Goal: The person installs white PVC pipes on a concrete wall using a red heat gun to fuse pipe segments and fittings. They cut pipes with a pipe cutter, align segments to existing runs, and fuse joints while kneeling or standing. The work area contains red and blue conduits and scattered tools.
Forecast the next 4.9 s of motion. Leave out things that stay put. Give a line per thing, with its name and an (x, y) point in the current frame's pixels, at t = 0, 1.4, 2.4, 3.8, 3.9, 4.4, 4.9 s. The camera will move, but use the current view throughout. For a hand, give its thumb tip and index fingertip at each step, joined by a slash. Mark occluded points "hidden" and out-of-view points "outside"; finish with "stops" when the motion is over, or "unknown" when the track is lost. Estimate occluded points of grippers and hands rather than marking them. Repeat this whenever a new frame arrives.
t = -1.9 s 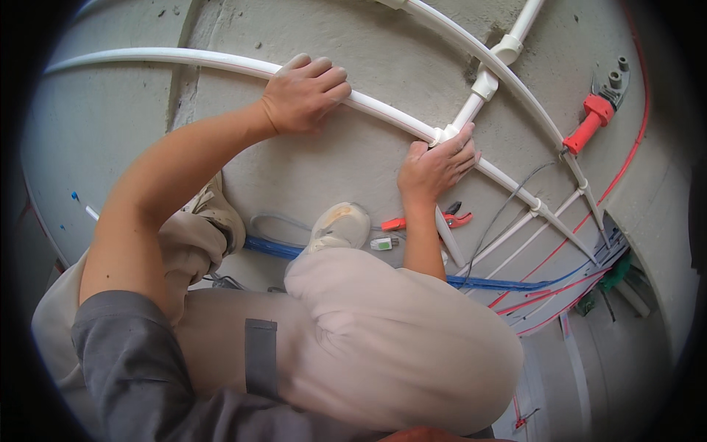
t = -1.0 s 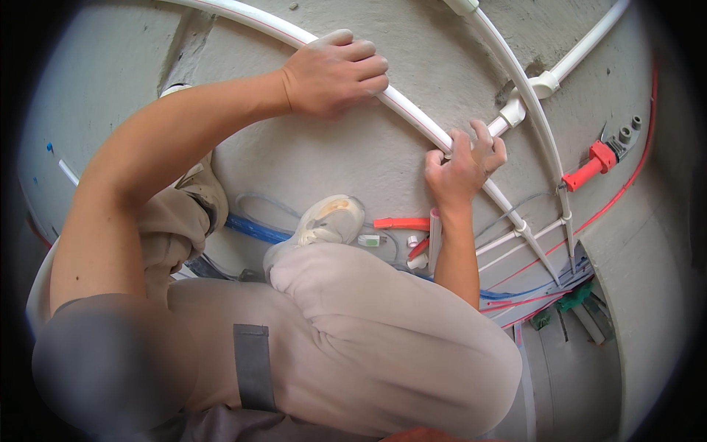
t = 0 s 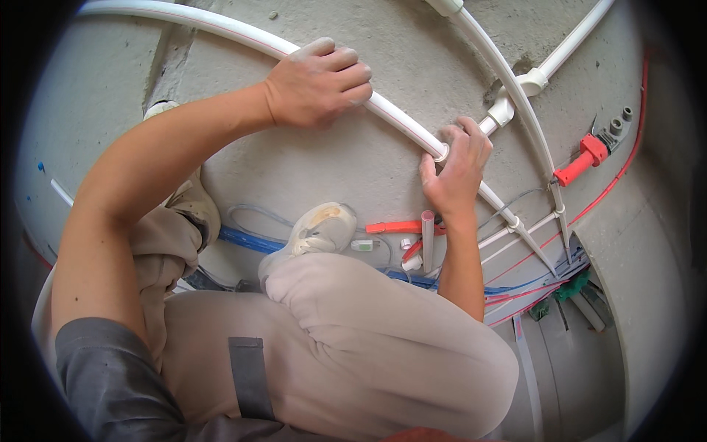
long white L-shaped PVC pipe: (387, 109) (376, 109) (373, 98) (204, 18) (193, 16) outside outside
left hand: (343, 99)/(351, 91) (340, 98)/(339, 82) (334, 88)/(340, 72) (349, 101)/(355, 87) (351, 103)/(358, 89) (100, 140)/(113, 131) (76, 355)/(82, 356)
right hand: (436, 159)/(446, 131) (424, 154)/(433, 139) (413, 138)/(429, 119) (424, 155)/(444, 127) (424, 152)/(453, 119) (363, 317)/(381, 300) unknown

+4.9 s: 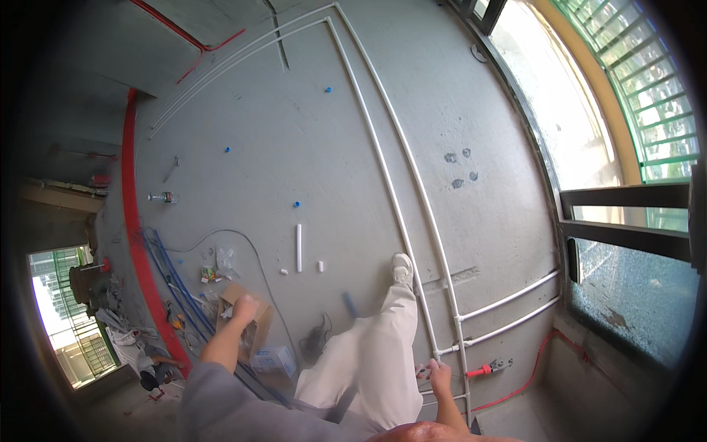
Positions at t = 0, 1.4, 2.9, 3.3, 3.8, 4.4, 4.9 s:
long white L-shaped PVC pipe: (387, 177) (387, 177) (356, 89) (359, 92) (343, 66) stops
left hand: (260, 304)/(253, 305) (198, 72)/(201, 73) (256, 63)/(257, 59) (257, 64)/(257, 61) (222, 63)/(223, 66) (215, 17)/(211, 20) (221, 6)/(218, 9)
right hand: (431, 363)/(427, 368) (273, 60)/(278, 63) (233, 51)/(234, 57) (234, 50)/(236, 55) (209, 65)/(215, 67) (209, 78)/(213, 89) (225, 60)/(227, 68)

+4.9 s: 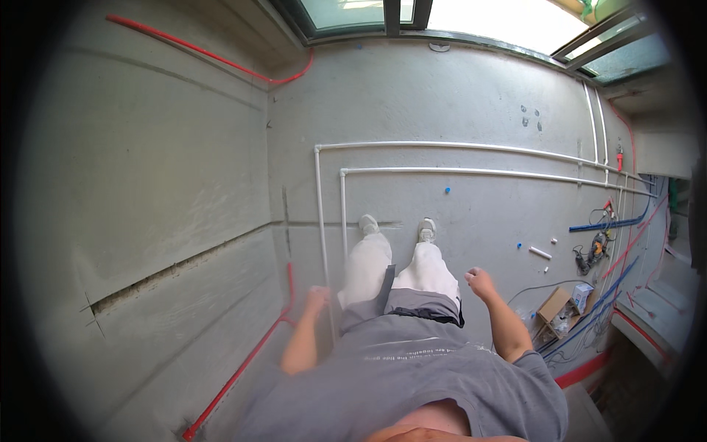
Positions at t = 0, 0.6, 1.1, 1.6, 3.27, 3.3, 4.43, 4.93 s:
long white L-shaped PVC pipe: (442, 145) (442, 145) (442, 145) (442, 145) (442, 145) (442, 145) (369, 139) (381, 139)
left hand: (326, 286)/(326, 291) (274, 204)/(273, 208) (249, 129)/(248, 132) (237, 108)/(236, 108) (300, 124)/(310, 121) (299, 120)/(309, 117) (303, 93)/(311, 89) (301, 92)/(310, 88)
right hand: (466, 275)/(468, 275) (418, 245)/(421, 248) (356, 238)/(360, 242) (295, 225)/(296, 229) (299, 150)/(299, 156) (296, 152)/(296, 158) (307, 142)/(314, 148) (307, 142)/(313, 146)

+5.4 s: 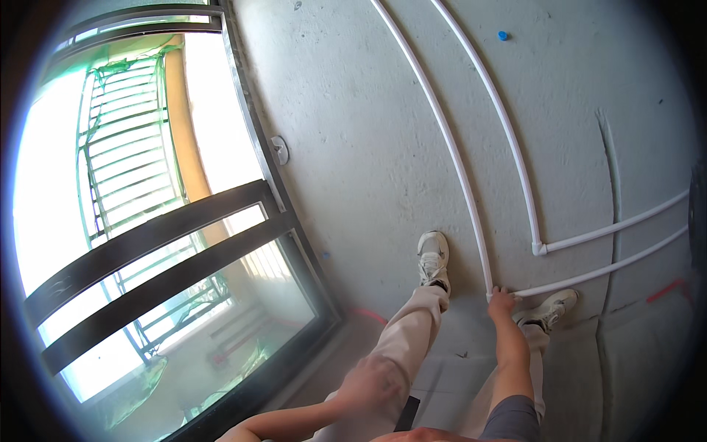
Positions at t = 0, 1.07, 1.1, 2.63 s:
long white L-shaped PVC pipe: (497, 99) (509, 147) (508, 147) outside
long white L-shaped PVC pipe: (442, 122) (443, 150) stops
left hand: (396, 388)/(391, 370) (400, 391)/(393, 371) (400, 392)/(393, 371) (276, 323)/(283, 318)
right hand: (492, 303)/(497, 292) (542, 235)/(539, 243) (542, 235)/(539, 243) (629, 393)/(630, 372)

